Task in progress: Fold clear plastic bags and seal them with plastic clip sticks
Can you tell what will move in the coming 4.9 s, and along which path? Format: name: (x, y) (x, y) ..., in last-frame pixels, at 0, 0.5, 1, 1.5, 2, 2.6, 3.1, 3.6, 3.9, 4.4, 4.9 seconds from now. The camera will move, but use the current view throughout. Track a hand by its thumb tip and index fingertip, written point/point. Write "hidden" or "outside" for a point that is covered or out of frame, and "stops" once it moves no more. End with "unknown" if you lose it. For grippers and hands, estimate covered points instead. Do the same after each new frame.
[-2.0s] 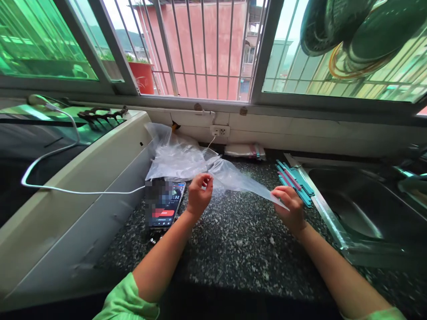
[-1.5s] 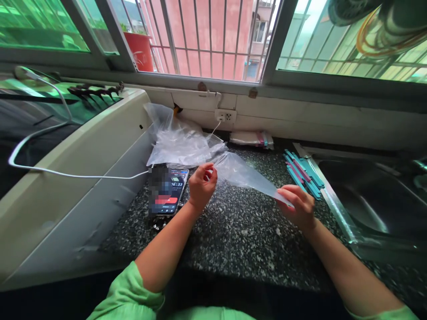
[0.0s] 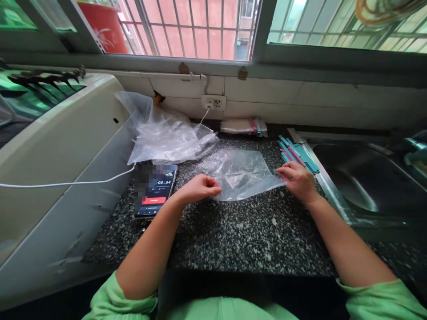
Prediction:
clear plastic zip bag: (240, 174) (247, 201) (253, 204) (244, 208) (243, 213) (241, 208) (243, 211) (242, 197) (247, 195) (242, 177) (254, 184)
left hand: (223, 191)/(217, 195) (228, 182)/(228, 200) (229, 179)/(231, 188) (230, 186)/(224, 175) (221, 175)/(221, 180) (215, 165)/(213, 168) (220, 170)/(214, 174) (212, 162)/(209, 166) (220, 175)/(214, 178) (213, 167)/(212, 164) (215, 191)/(225, 192)
right hand: (281, 171)/(275, 170) (272, 172)/(272, 171) (272, 172)/(270, 173) (268, 174)/(268, 176) (266, 177)/(267, 179) (273, 175)/(277, 179) (274, 175)/(280, 179) (273, 176)/(276, 179) (277, 172)/(277, 175) (275, 173)/(274, 176) (283, 173)/(280, 172)

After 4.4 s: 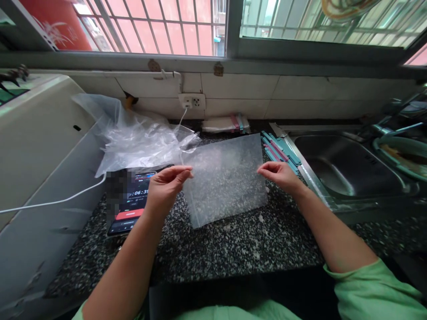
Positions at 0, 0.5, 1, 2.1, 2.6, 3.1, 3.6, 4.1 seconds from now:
clear plastic zip bag: (224, 179) (238, 184) (235, 193) (236, 200) (228, 202) (231, 220) (223, 221) (230, 234)
left hand: (191, 173)/(191, 169) (197, 198)/(207, 198) (206, 200)/(212, 193) (221, 214)/(224, 204) (204, 203)/(214, 201) (219, 213)/(224, 208) (210, 180)/(205, 171) (220, 182)/(216, 187)
right hand: (257, 171)/(258, 174) (266, 170)/(263, 170) (256, 168)/(254, 164) (265, 190)/(271, 196) (244, 169)/(243, 167) (248, 187)/(257, 190) (243, 183)/(246, 185) (236, 189)/(237, 192)

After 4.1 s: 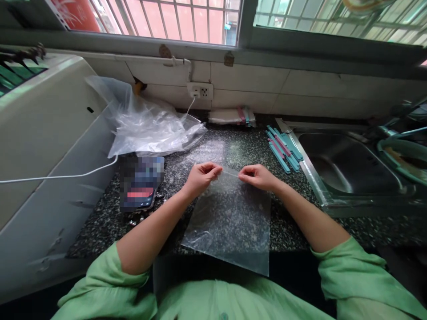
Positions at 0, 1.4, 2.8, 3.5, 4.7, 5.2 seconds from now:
clear plastic zip bag: (231, 216) (231, 214) (229, 216) (232, 211) (231, 204) (230, 202)
right hand: (238, 177)/(239, 181) (232, 170)/(233, 175) (231, 174)/(232, 177) (231, 173)/(232, 177) (241, 170)/(241, 173) (241, 169)/(242, 170)

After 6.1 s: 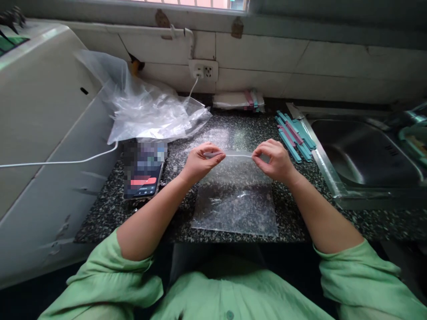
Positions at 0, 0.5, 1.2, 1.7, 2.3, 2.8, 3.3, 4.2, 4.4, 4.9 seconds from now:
clear plastic zip bag: (236, 193) (234, 193) (233, 192) (233, 188) (234, 186) (231, 181) stops
left hand: (228, 155)/(224, 157) (227, 154)/(222, 156) (227, 153)/(222, 156) (224, 151)/(220, 153) (225, 150)/(220, 154) (219, 146)/(214, 149) (216, 146)/(213, 148) (215, 145)/(212, 147) (217, 146)/(213, 149) (219, 148)/(213, 149)
right hand: (253, 156)/(253, 160) (254, 158)/(253, 160) (254, 157)/(255, 160) (261, 154)/(262, 157) (258, 154)/(260, 158) (263, 151)/(265, 154) (263, 150)/(264, 153) (267, 146)/(268, 150) (264, 151)/(264, 151) (264, 149)/(265, 153)

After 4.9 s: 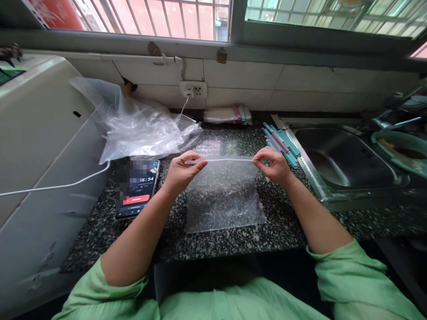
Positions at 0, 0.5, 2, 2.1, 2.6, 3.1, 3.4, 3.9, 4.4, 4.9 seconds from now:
clear plastic zip bag: (224, 193) (224, 194) (227, 199) (227, 199) (227, 200) (231, 202) (233, 205) (239, 212) (240, 215) (243, 218)
left hand: (210, 162)/(205, 164) (208, 161)/(203, 161) (208, 163)/(207, 166) (208, 163)/(207, 166) (208, 162)/(206, 165) (209, 165)/(208, 167) (212, 167)/(213, 169) (219, 171)/(219, 174) (220, 173)/(220, 175) (223, 177)/(222, 179)
right hand: (252, 161)/(254, 164) (252, 161)/(254, 165) (248, 166)/(248, 168) (247, 166)/(248, 168) (246, 166)/(247, 169) (246, 167)/(246, 170) (244, 169)/(245, 171) (242, 172)/(243, 174) (238, 175)/(239, 177) (234, 177)/(236, 179)

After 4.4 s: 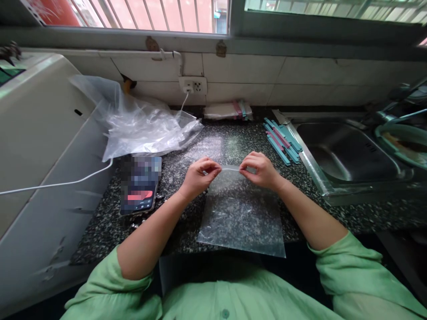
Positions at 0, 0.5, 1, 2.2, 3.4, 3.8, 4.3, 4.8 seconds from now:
clear plastic zip bag: (242, 210) (245, 212) (243, 212) (233, 150) (227, 202) (227, 195) (224, 215) (219, 210)
left hand: (221, 169)/(222, 171) (225, 173)/(224, 175) (224, 172)/(222, 173) (214, 159)/(213, 165) (231, 182)/(232, 186) (227, 174)/(226, 182) (231, 176)/(225, 183) (220, 164)/(215, 173)
right hand: (239, 170)/(241, 172) (235, 173)/(237, 175) (237, 170)/(239, 173) (262, 144)/(263, 145) (246, 163)/(250, 163) (251, 159)/(245, 160) (236, 176)/(237, 177) (238, 171)/(241, 172)

